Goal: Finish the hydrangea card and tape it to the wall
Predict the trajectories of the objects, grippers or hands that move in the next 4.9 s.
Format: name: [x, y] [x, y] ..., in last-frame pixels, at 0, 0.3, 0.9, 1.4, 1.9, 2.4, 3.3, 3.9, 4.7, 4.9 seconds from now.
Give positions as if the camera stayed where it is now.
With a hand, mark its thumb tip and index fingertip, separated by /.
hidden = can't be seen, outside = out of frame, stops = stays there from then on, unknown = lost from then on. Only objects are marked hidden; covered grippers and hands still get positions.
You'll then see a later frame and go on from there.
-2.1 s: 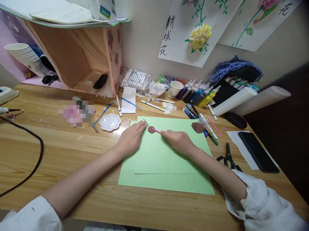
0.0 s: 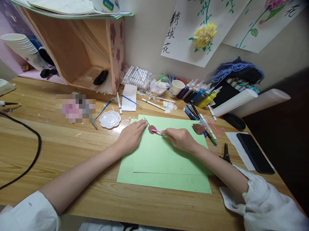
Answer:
pink and white clay sculpting tool: [160, 133] [161, 133] [160, 132] [162, 131] [162, 129] [161, 124] [163, 130] [161, 128] [160, 132] [160, 130]
right hand: [165, 136]/[165, 138] [167, 136]/[167, 139] [165, 133]/[164, 136] [165, 132]/[165, 134] [166, 129]/[166, 132] [164, 128]/[164, 130] [166, 132]/[166, 134] stops

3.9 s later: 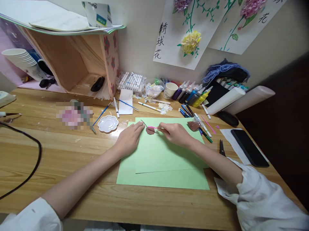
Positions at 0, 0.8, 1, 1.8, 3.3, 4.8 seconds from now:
pink and white clay sculpting tool: [157, 130] [157, 133] [156, 132] [156, 130] [156, 133] [209, 111]
right hand: [159, 132]/[159, 134] [161, 132]/[161, 135] [161, 133]/[161, 135] [162, 133]/[161, 135] [158, 134]/[156, 134] [210, 114]/[208, 114]

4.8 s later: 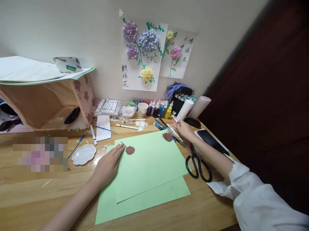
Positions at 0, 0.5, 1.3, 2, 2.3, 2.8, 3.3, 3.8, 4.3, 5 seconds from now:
pink and white clay sculpting tool: [177, 122] [175, 134] stops
left hand: [118, 157]/[125, 147] [131, 167]/[134, 151] [129, 166]/[126, 145] unknown
right hand: [177, 124]/[176, 124] [140, 163]/[130, 152] [136, 164]/[128, 150] [131, 166]/[125, 152] [129, 168]/[124, 152] [129, 164]/[125, 150] [130, 164]/[124, 151] [131, 162]/[128, 152] [133, 159]/[130, 148] [137, 160]/[132, 158]

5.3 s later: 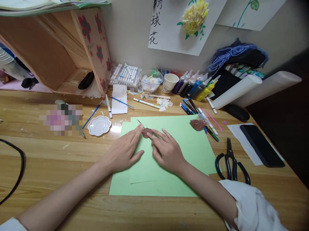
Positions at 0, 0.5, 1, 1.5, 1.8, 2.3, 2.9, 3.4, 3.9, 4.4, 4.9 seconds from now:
left hand: [145, 151]/[147, 128] [145, 152]/[150, 133] [146, 154]/[153, 134] [143, 148]/[143, 127] [143, 150]/[147, 130] [144, 152]/[153, 135] [139, 145]/[142, 129] [138, 144]/[141, 128] [138, 144]/[143, 129] [141, 149]/[149, 138] [136, 141]/[143, 129]
right hand: [156, 146]/[149, 141] [160, 146]/[150, 140] [158, 144]/[149, 131] [152, 144]/[147, 130] [152, 145]/[147, 130] [156, 143]/[149, 133] [153, 144]/[145, 135] [151, 147]/[143, 138] [155, 144]/[148, 138] [155, 145]/[147, 135] [156, 147]/[147, 138]

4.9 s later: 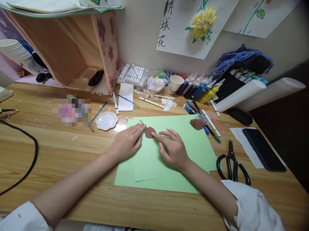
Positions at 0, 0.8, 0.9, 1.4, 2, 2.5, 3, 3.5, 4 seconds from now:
left hand: [141, 137]/[147, 126] [141, 137]/[147, 126] [141, 137]/[147, 126] [141, 137]/[147, 126] [141, 139]/[147, 129] [144, 143]/[150, 134] [146, 146]/[152, 133] [148, 150]/[156, 135] [144, 144]/[152, 133]
right hand: [160, 143]/[151, 134] [152, 150]/[145, 135] [153, 151]/[145, 137] [154, 150]/[145, 140] [155, 146]/[148, 135] [161, 141]/[153, 135] [160, 140]/[154, 135] [158, 139]/[152, 128] [156, 140]/[150, 129]

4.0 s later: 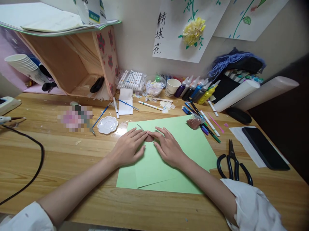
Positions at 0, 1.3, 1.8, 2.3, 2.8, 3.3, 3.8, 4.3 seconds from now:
left hand: [145, 147]/[151, 135] [146, 141]/[148, 121] [140, 134]/[140, 119] [144, 145]/[153, 132] [137, 135]/[140, 125] stops
right hand: [156, 142]/[149, 132] [159, 139]/[155, 133] [159, 139]/[152, 133] [159, 143]/[151, 140] [155, 144]/[148, 136] [150, 149]/[145, 136] stops

